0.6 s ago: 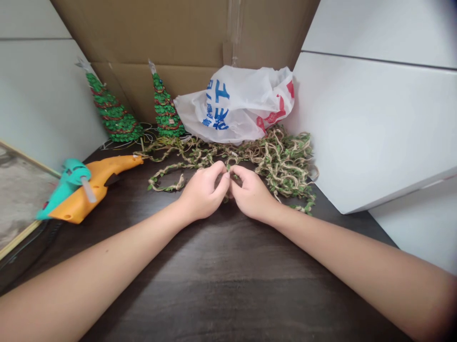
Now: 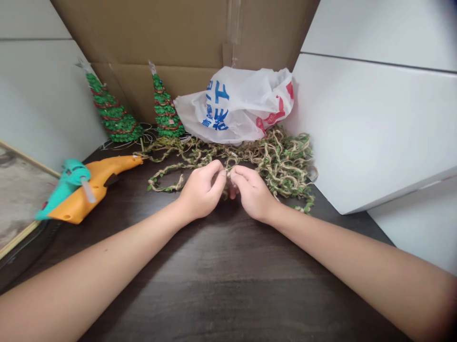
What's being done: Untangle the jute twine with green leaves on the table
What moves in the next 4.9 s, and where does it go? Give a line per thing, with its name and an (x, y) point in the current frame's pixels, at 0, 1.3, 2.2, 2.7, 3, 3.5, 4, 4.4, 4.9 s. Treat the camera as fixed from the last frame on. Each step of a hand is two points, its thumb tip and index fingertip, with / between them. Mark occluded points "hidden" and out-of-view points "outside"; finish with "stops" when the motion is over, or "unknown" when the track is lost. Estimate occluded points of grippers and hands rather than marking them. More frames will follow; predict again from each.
left hand: (225, 173)/(221, 183) (225, 168)/(222, 175) (225, 171)/(225, 170) (224, 170)/(223, 179) (232, 180)/(231, 190) (226, 170)/(230, 172) (222, 168)/(222, 176) (220, 166)/(219, 177) (221, 166)/(216, 181)
right hand: (230, 174)/(235, 190) (241, 159)/(242, 172) (232, 165)/(234, 171) (232, 165)/(234, 170) (230, 165)/(230, 171) (227, 169)/(227, 184) (223, 175)/(221, 180) (222, 175)/(222, 179) (221, 176)/(221, 185)

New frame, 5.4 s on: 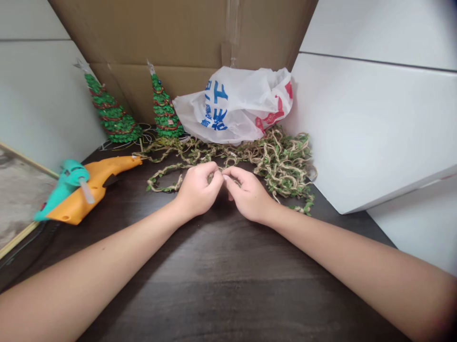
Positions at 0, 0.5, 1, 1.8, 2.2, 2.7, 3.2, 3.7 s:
left hand: (219, 172)/(215, 185) (219, 178)/(213, 189) (220, 175)/(215, 186) (224, 166)/(224, 171) (225, 171)/(228, 177) (230, 175)/(231, 180) (230, 175)/(229, 184) (224, 169)/(223, 177)
right hand: (222, 177)/(220, 185) (235, 164)/(234, 172) (230, 175)/(228, 170) (232, 167)/(235, 177) (228, 173)/(232, 187) (235, 166)/(237, 177) (227, 171)/(231, 184) (223, 175)/(224, 187)

